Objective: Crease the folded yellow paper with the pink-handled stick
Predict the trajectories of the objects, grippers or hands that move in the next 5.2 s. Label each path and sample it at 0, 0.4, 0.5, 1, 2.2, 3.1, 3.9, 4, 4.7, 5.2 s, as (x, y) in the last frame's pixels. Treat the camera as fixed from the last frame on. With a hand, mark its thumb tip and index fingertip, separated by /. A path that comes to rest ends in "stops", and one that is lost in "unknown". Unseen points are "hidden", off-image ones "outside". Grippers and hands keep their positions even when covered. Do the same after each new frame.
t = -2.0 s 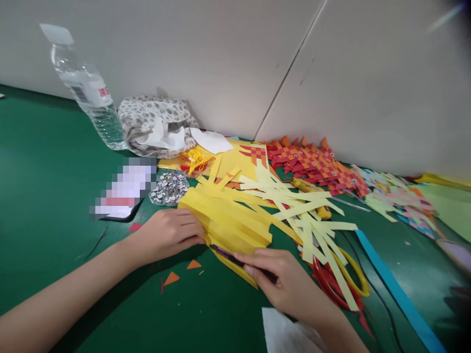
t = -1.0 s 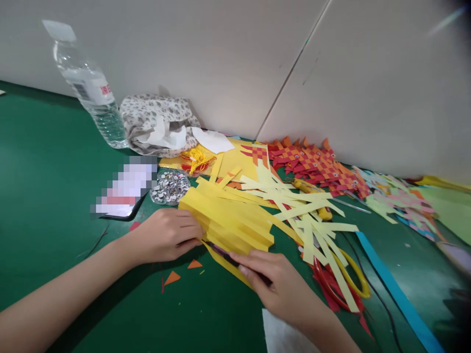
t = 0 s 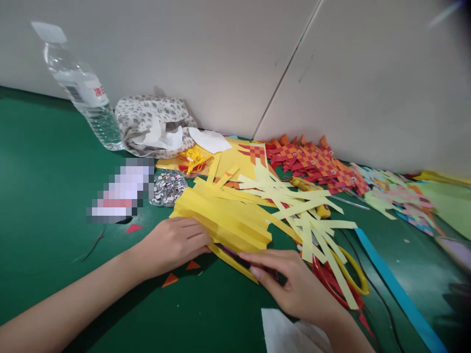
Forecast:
pleated yellow paper: (224, 222) (224, 222) (224, 222) (223, 223) (223, 224) (224, 227) (231, 245) (234, 253) (233, 224) (220, 211)
pink-handled stick: (243, 261) (239, 263) (240, 264) (247, 267) (246, 266) (261, 274) (282, 226) (289, 227) (276, 227) (310, 238)
left hand: (212, 247)/(211, 246) (212, 249)/(208, 248) (213, 249)/(209, 248) (214, 247)/(209, 247) (213, 248)/(205, 248) (211, 248)/(204, 248) (210, 272)/(218, 269) (207, 277)/(218, 275) (214, 250)/(205, 254) (184, 218)/(173, 226)
right hand: (253, 268)/(235, 257) (247, 269)/(229, 260) (247, 270)/(228, 259) (250, 275)/(230, 262) (248, 275)/(231, 263) (265, 278)/(246, 271) (285, 237)/(275, 224) (289, 234)/(280, 222) (286, 234)/(273, 216) (290, 232)/(293, 220)

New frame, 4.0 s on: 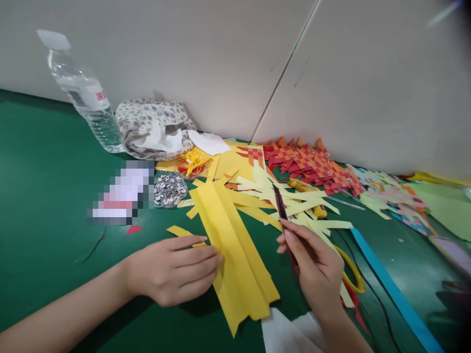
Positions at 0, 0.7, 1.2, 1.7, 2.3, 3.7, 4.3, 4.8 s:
pleated yellow paper: (233, 253) (232, 224) (219, 212) (226, 234) (223, 237) (232, 250) stops
pink-handled stick: (286, 227) (274, 227) (306, 237) (330, 233) (283, 205) (224, 197) (222, 200) (224, 196)
left hand: (207, 277)/(217, 274) (213, 250)/(204, 255) (183, 218)/(173, 227) (200, 232)/(192, 234) (200, 231)/(194, 242) (199, 237)/(194, 240) stops
right hand: (286, 234)/(277, 222) (283, 234)/(271, 217) (287, 232)/(290, 221) (331, 220)/(320, 236) (268, 201)/(271, 210) (209, 207)/(220, 204) (208, 210)/(216, 208) (209, 205)/(218, 203)

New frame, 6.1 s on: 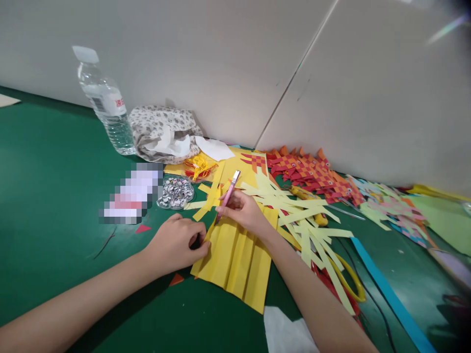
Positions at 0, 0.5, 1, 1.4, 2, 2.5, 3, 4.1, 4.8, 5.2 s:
pink-handled stick: (229, 194) (235, 191) (228, 197) (229, 195) (232, 193) (224, 200) (231, 196) (228, 203) (230, 199) (230, 198)
right hand: (216, 210)/(221, 201) (220, 203)/(228, 198) (212, 214)/(222, 206) (213, 210)/(222, 203) (217, 205)/(226, 199) (209, 221)/(219, 211) (213, 212)/(225, 205) (211, 228)/(221, 215) (212, 219)/(223, 209) (214, 218)/(222, 206)

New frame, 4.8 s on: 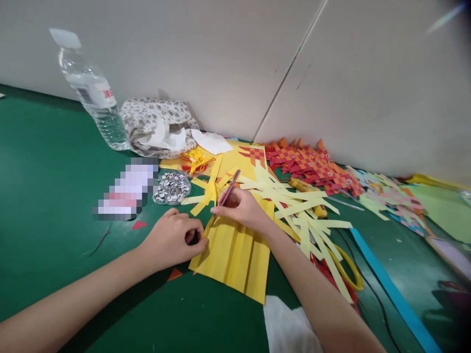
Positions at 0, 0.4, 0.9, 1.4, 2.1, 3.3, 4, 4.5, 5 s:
pink-handled stick: (227, 193) (228, 192) (233, 188) (227, 194) (234, 189) (235, 191) (228, 207) (228, 202) (236, 195)
right hand: (209, 214)/(221, 203) (211, 212)/(220, 200) (215, 202)/(224, 192) (210, 215)/(220, 204) (215, 204)/(226, 197) (212, 210)/(225, 203) (207, 230)/(219, 218) (209, 220)/(220, 211) (215, 210)/(226, 203)

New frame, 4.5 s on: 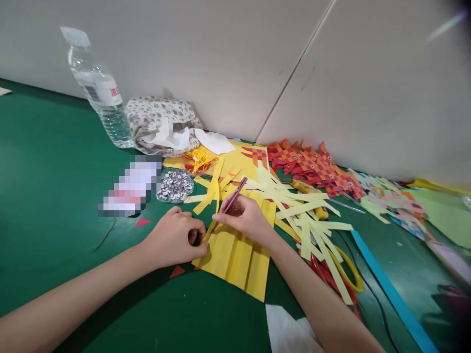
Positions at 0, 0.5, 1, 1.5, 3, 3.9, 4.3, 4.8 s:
pink-handled stick: (231, 201) (239, 194) (228, 206) (231, 201) (235, 197) (238, 191) (235, 195) (234, 200)
right hand: (212, 219)/(223, 210) (218, 209)/(229, 203) (209, 228)/(219, 216) (212, 219)/(222, 211) (216, 212)/(227, 204) (217, 206)/(229, 201) (216, 206)/(227, 204) (215, 211)/(226, 209)

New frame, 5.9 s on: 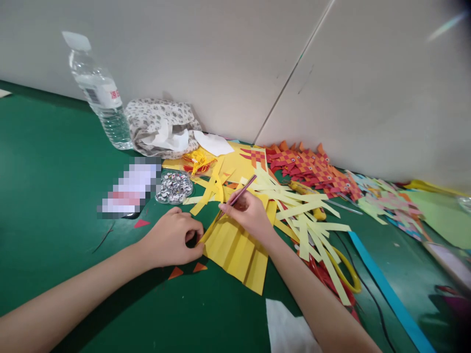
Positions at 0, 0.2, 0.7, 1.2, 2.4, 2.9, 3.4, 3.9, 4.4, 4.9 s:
pink-handled stick: (238, 195) (237, 197) (224, 207) (235, 199) (237, 198) (231, 200) (226, 205) (228, 203) (226, 206) (222, 208)
right hand: (219, 207)/(230, 203) (216, 211)/(228, 206) (204, 224)/(217, 217) (213, 215)/(225, 209) (216, 211)/(227, 206) (210, 215)/(222, 211) (206, 221)/(218, 215) (207, 220)/(220, 215) (204, 223)/(218, 218) (198, 232)/(212, 224)

